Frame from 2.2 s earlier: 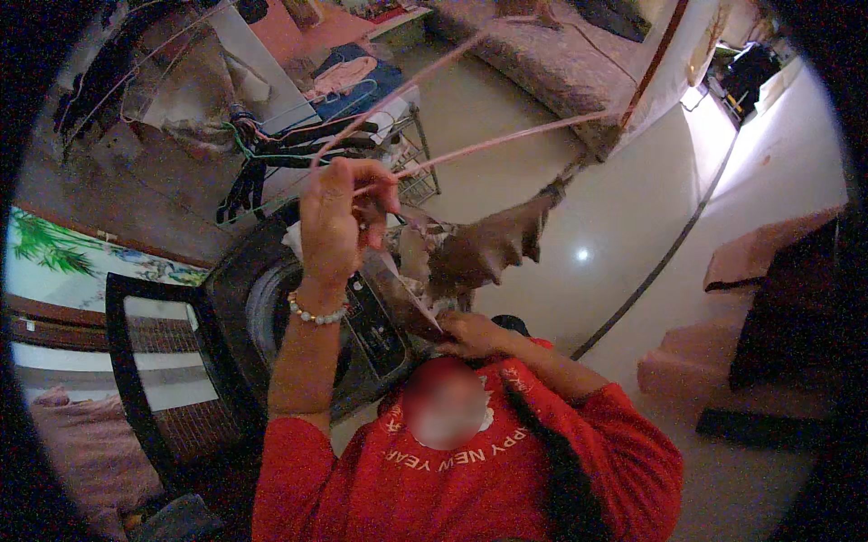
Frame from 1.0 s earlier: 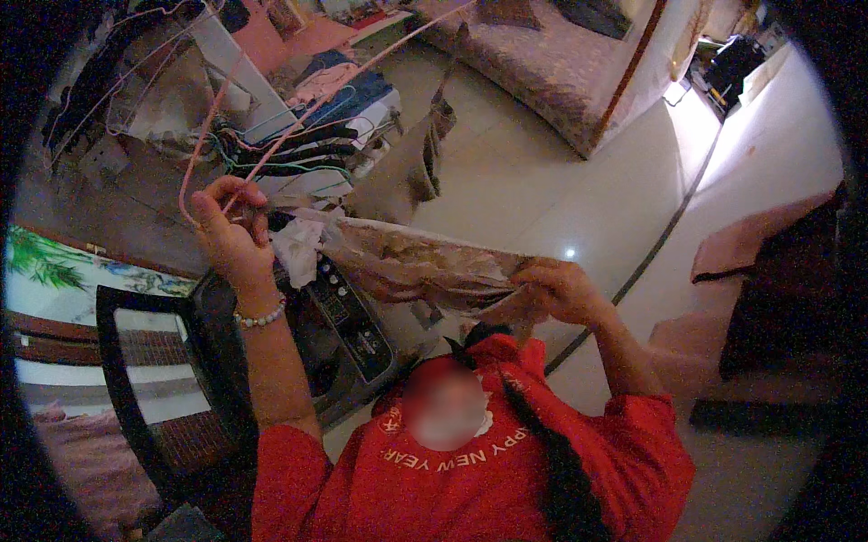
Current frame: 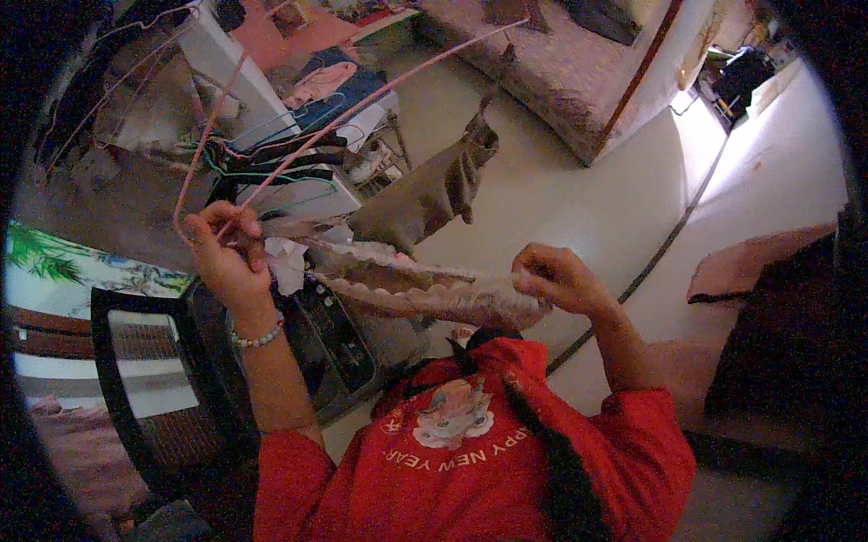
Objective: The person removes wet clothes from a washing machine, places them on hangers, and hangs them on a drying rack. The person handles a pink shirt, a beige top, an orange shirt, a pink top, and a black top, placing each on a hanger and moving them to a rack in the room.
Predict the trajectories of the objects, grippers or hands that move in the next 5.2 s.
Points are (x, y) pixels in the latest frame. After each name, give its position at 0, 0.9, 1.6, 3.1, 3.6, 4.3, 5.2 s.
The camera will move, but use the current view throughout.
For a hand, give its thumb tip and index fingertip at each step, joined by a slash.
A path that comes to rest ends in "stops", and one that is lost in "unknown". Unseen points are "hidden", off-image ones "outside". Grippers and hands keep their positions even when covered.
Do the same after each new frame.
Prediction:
beige lace-trimmed top: (407, 271) (457, 347) (438, 376) hidden (835, 265) hidden hidden
pink wire hanger: (339, 102) (430, 168) (456, 269) hidden hidden hidden hidden
left hand: (184, 218)/(228, 207) (206, 271)/(249, 276) (223, 264)/(265, 284) (463, 284)/(470, 273) (462, 290)/(471, 282) (396, 326)/(402, 319) (288, 342)/(289, 341)
right hand: (524, 282)/(523, 270) (674, 280)/(664, 257) (665, 359)/(658, 328) unknown

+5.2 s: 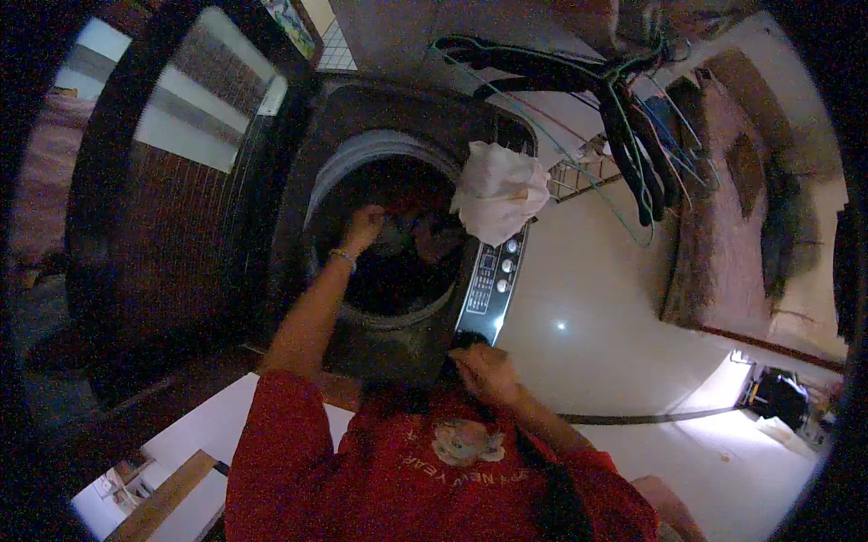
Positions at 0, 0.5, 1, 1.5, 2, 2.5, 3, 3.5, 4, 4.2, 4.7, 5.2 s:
orange T-shirt: (404, 206) (395, 204) (383, 201) (360, 305) (408, 274) (335, 330) (342, 340) (374, 313) (318, 305) (341, 314) (424, 302) (363, 325)
left hand: (384, 214)/(384, 211) (409, 222)/(408, 226) (343, 192)/(359, 185) (256, 276)/(276, 262) (278, 292)/(280, 258) (263, 294)/(295, 261) (214, 345)/(241, 349) (315, 306)/(312, 260) (263, 315)/(261, 253) (221, 292)/(228, 248) (351, 278)/(354, 251) (242, 304)/(248, 277)
right hand: (462, 363)/(455, 356) (458, 417)/(447, 406) (455, 376)/(448, 365) (409, 309)/(402, 280) (435, 294)/(419, 263) (408, 390)/(389, 345) (547, 292)/(546, 286) (433, 262)/(410, 230) (399, 317)/(391, 272) (496, 276)/(477, 250) (457, 301)/(425, 254) (509, 307)/(479, 259)

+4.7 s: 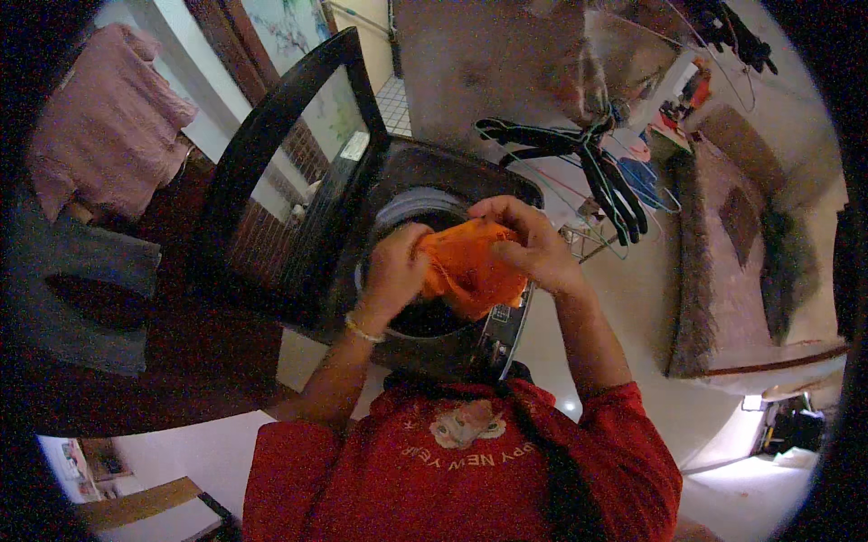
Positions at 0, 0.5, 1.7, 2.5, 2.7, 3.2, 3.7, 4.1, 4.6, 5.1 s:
orange T-shirt: (471, 266) (436, 260) (377, 300) (384, 287) (400, 266) (401, 270) (443, 251) (451, 268) (453, 270) (413, 286)
pink wire hanger: (722, 68) hidden (703, 36) (436, 165) (368, 173) (396, 237) (392, 224) (380, 258) (383, 393) (296, 262)
left hand: (423, 252)/(426, 235) (359, 244)/(373, 222) (350, 279)/(350, 276) (360, 228)/(361, 225) (382, 214)/(375, 214) (313, 220)/(312, 219) (305, 234)/(303, 232) (331, 255)/(327, 240) (289, 348)/(271, 323) (196, 307)/(201, 300)
right hand: (494, 249)/(478, 220) (524, 248)/(506, 218) (743, 34)/(739, 26) (613, 165)/(581, 155) (562, 229)/(535, 207) (507, 225)/(494, 223) (527, 203)/(534, 218) (478, 227)/(483, 232) (501, 314)/(496, 311) (546, 255)/(535, 257)

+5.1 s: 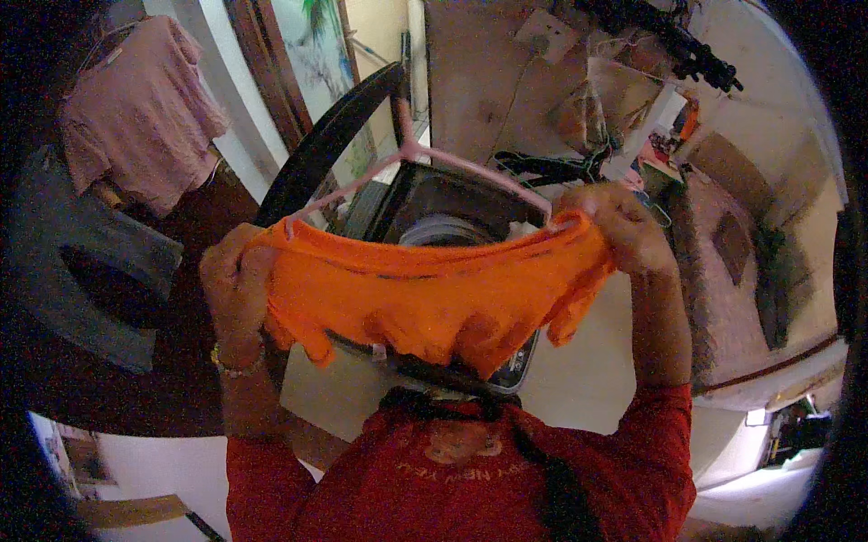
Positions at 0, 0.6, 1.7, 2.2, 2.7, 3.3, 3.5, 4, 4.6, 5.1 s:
orange T-shirt: (434, 295) (295, 188) (75, 196) (60, 210) (60, 214) (96, 233) stops
pink printed garment: hidden hidden hidden hidden hidden (435, 302) (435, 302) (435, 302) (428, 290) (381, 208)
left hand: (266, 242)/(265, 244) (132, 230)/(141, 227) unknown
right hand: (574, 202)/(562, 216) (410, 123)/(404, 110) (164, 281)/(158, 261) (172, 307)/(166, 304) (186, 320)/(177, 318) (294, 344)/(280, 333) (356, 344)/(341, 331) (442, 356)/(430, 347) (478, 351)/(470, 344) (458, 294)/(448, 285)

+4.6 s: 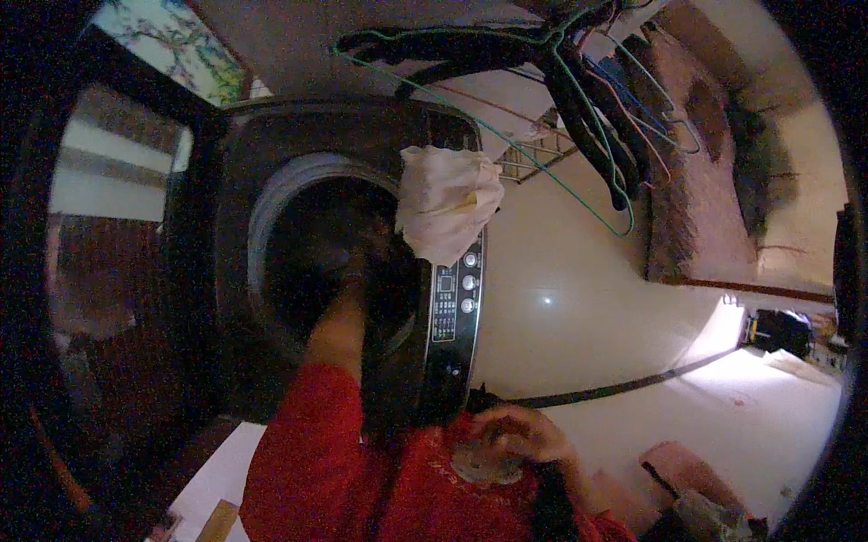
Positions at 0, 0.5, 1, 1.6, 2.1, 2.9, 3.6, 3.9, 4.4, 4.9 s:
pink printed garment: (380, 241) (252, 280) (282, 430) (333, 467) (369, 482) (389, 411) (389, 408) (389, 410) (364, 407) (356, 404)
left hand: (367, 227)/(375, 225) (204, 271)/(236, 247) (156, 418)/(151, 395) (230, 480)/(258, 455) (291, 500)/(336, 475) (335, 436)/(346, 415) (332, 430)/(343, 415) (330, 429)/(340, 413) (279, 398)/(277, 387) (288, 435)/(285, 430)
right hand: (496, 442)/(480, 420) (458, 414)/(434, 389) (441, 367)/(425, 329) (508, 461)/(480, 432) (451, 460)/(444, 444) unknown

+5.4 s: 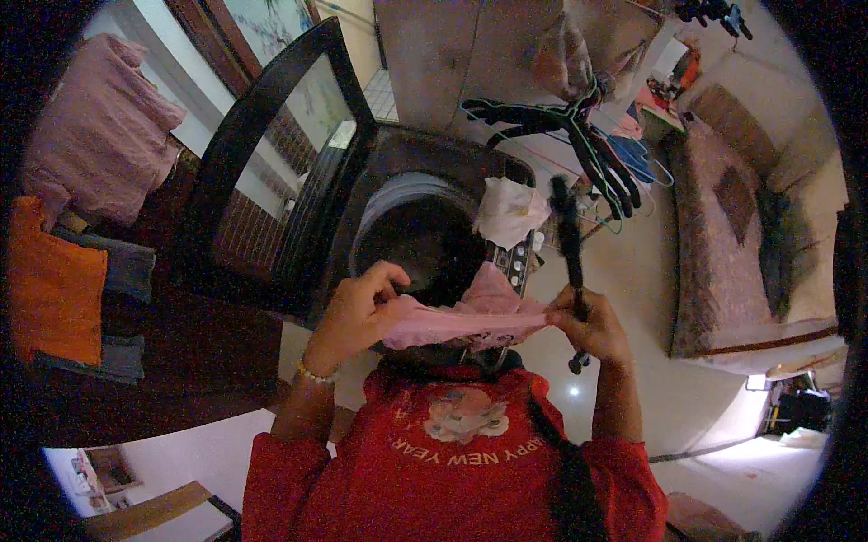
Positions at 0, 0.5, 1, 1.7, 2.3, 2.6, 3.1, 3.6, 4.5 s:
pink printed garment: (468, 318) (468, 329) (471, 324) (468, 337) (473, 346) (468, 349) (459, 355) (462, 351) (460, 349)
black clip hanger: (574, 271) (548, 308) (492, 329) (511, 320) (495, 327) (491, 333) (498, 333) (501, 331) (496, 338)
left hand: (405, 309)/(401, 293) (430, 325)/(434, 319) (441, 318)/(439, 310) (442, 336)/(441, 305) (436, 339)/(433, 328) (429, 339)/(424, 325) (426, 340)/(426, 313) (423, 330)/(422, 290) (443, 335)/(430, 325)
right hand: (551, 318)/(557, 312) (548, 332)/(553, 324) (514, 347)/(519, 343) (505, 310)/(501, 297) (472, 319)/(469, 313) (462, 326)/(459, 315) (472, 312)/(473, 307) (460, 320)/(464, 309) (449, 318)/(444, 303)

